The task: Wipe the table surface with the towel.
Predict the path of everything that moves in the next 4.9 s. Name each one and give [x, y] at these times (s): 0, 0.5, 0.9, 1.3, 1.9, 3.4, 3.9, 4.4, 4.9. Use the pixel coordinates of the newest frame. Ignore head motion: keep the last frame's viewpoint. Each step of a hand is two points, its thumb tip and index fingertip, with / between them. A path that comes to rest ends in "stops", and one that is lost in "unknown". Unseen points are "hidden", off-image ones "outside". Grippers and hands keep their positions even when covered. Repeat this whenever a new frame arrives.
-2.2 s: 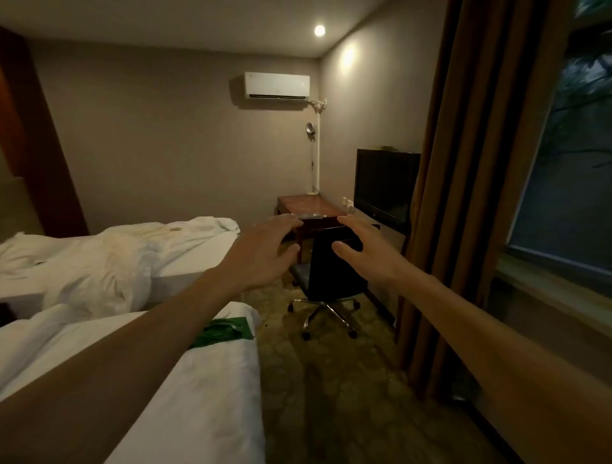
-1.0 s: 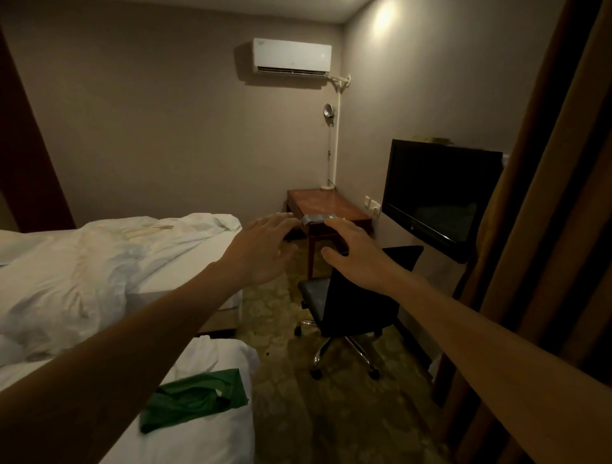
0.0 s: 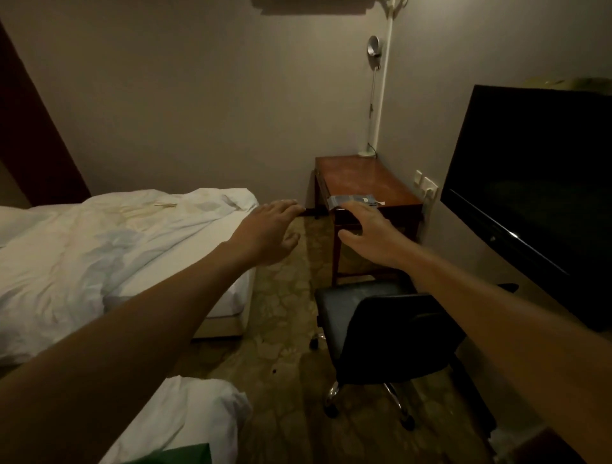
gray striped towel: [352, 201] [352, 201] [352, 201] [352, 201] [352, 201] [350, 199] [351, 198] [348, 191] [345, 188]
left hand: [301, 234]/[305, 204] [275, 184]/[280, 166] [273, 167]/[277, 152] [292, 158]/[295, 147] [317, 155]/[320, 147] [346, 198]/[350, 196] [347, 198]/[349, 195] [344, 189]/[346, 187] [342, 184]/[344, 182]
right hand: [338, 231]/[341, 200] [287, 183]/[291, 167] [283, 158]/[287, 149] [299, 154]/[302, 146] [324, 154]/[329, 148] [349, 196]/[359, 193] [349, 193]/[359, 192] [346, 185]/[356, 186] [343, 185]/[354, 185]

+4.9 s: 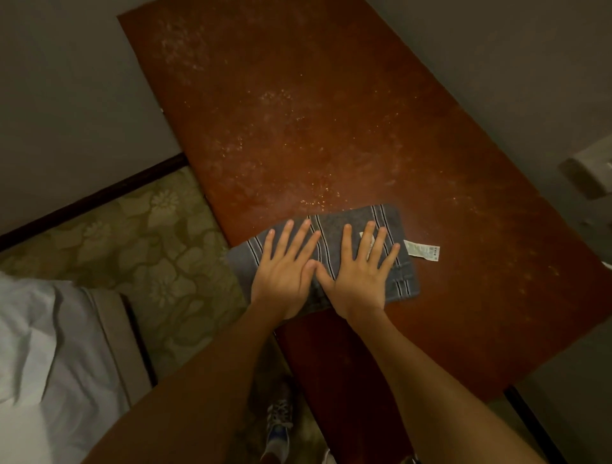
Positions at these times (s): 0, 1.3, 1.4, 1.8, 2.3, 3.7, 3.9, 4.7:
gray striped towel: [325, 260] [300, 253] [295, 244] [269, 197] [245, 148] [226, 92] [216, 78] [184, 37]
left hand: [310, 259]/[312, 230] [291, 233]/[276, 203] [287, 223]/[272, 194] [261, 179]/[247, 154] [237, 129]/[226, 108] [219, 73]/[213, 53] [210, 60]/[205, 42] [179, 21]/[175, 4]
right hand: [316, 262]/[352, 228] [301, 239]/[328, 209] [296, 229]/[323, 200] [269, 184]/[295, 157] [247, 132]/[272, 110] [230, 81]/[246, 60] [219, 66]/[235, 47] [188, 27]/[202, 8]

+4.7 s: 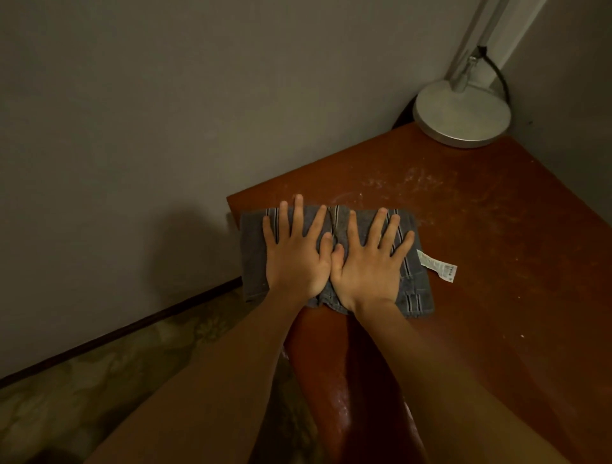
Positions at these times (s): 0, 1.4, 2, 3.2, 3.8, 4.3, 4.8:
gray striped towel: [335, 259] [320, 202] [310, 216] [363, 198] [411, 180] [425, 186] [430, 213]
left hand: [327, 234]/[319, 204] [315, 179]/[312, 156] [304, 198]/[305, 172] [374, 179]/[382, 153] [419, 157]/[426, 133] [433, 170]/[436, 143] [433, 205]/[439, 181]
right hand: [341, 243]/[358, 212] [328, 189]/[347, 165] [313, 209]/[339, 184] [376, 196]/[406, 184] [424, 175]/[449, 163] [441, 183]/[463, 169] [437, 217]/[459, 203]

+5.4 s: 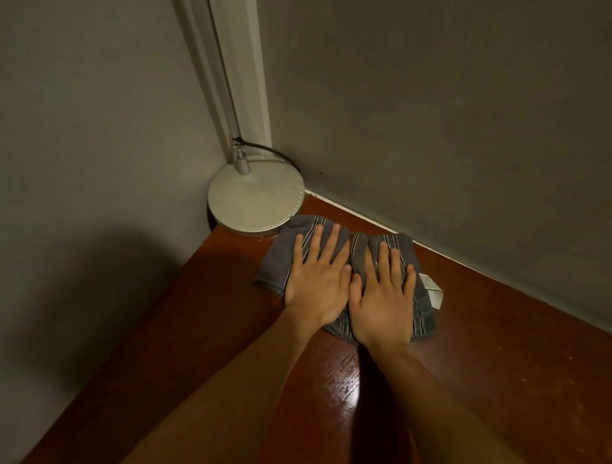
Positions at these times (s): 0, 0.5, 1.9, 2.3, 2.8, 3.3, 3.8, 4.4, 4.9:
gray striped towel: [350, 277] [366, 254] [233, 293] [224, 327] [230, 340] [231, 340] [235, 338] [237, 336] [238, 334]
left hand: [349, 265]/[345, 235] [369, 241]/[368, 215] [220, 277]/[213, 245] [214, 323]/[207, 289] [226, 324]/[217, 295] [227, 316]/[209, 282] [227, 320]/[214, 291] stops
right hand: [359, 273]/[371, 248] [377, 251]/[391, 231] [235, 287]/[248, 257] [226, 332]/[235, 306] [232, 296]/[237, 269] [210, 281]/[217, 247] [243, 275]/[253, 244] [297, 255]/[307, 221] [310, 258]/[333, 228]

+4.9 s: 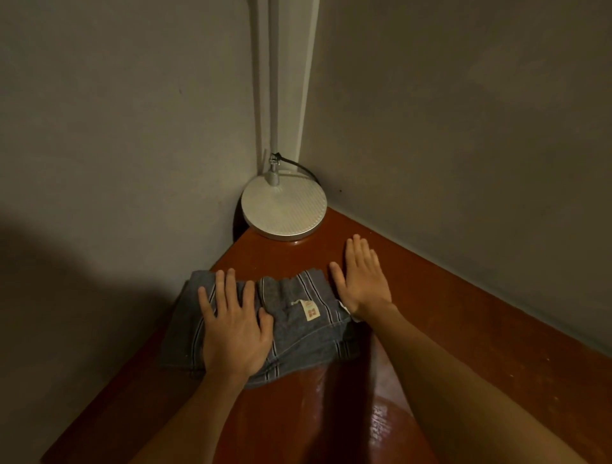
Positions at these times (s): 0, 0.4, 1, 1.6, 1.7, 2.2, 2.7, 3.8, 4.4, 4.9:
gray striped towel: [268, 325] [264, 326] [279, 309] [275, 282] [268, 273] [221, 282] [254, 275] [383, 241] [274, 270] [176, 319]
left hand: [262, 310]/[245, 286] [257, 312]/[249, 293] [253, 282]/[243, 266] [254, 311]/[262, 280] [248, 300]/[256, 276] [207, 286]/[207, 267] [248, 322]/[260, 277] [379, 266]/[385, 242] [262, 311]/[275, 275] [157, 363]/[170, 326]
right hand: [334, 261]/[353, 238] [290, 324]/[294, 296] [333, 285]/[332, 273] [276, 312]/[297, 267] [271, 302]/[288, 263] [231, 272]/[230, 268] [274, 312]/[288, 264] [391, 281]/[407, 253] [289, 323]/[297, 286] [205, 347]/[196, 322]

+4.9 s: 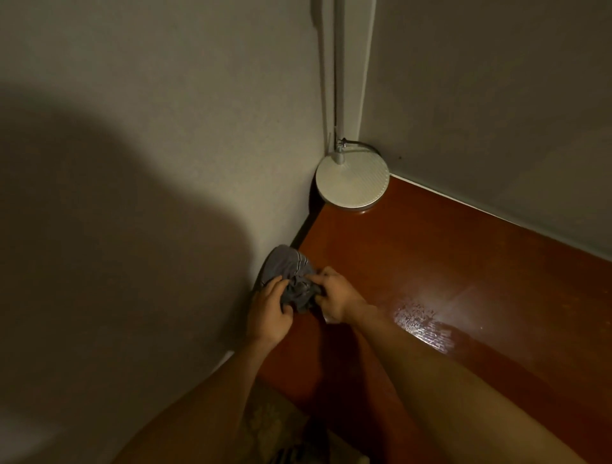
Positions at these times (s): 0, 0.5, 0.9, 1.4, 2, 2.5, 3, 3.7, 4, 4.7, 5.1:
gray striped towel: [292, 277] [323, 281] [277, 321] [387, 301] [416, 289] [305, 323] [265, 342] [431, 418] [463, 432] [487, 286] [519, 239]
left hand: [286, 305]/[287, 282] [312, 305]/[316, 290] [279, 328]/[270, 317] [367, 302]/[370, 269] [399, 326]/[402, 311] [294, 337]/[290, 307] [256, 362]/[258, 325] [452, 439]/[453, 403] [461, 444]/[444, 404] [486, 286]/[489, 259] [515, 235]/[518, 211]
right hand: [315, 294]/[305, 279] [323, 292]/[343, 265] [287, 325]/[289, 310] [401, 282]/[392, 284] [422, 305]/[429, 298] [316, 341]/[312, 314] [274, 366]/[273, 345] [467, 462]/[478, 445] outside/[475, 441] [486, 318]/[495, 284] [516, 260]/[527, 230]

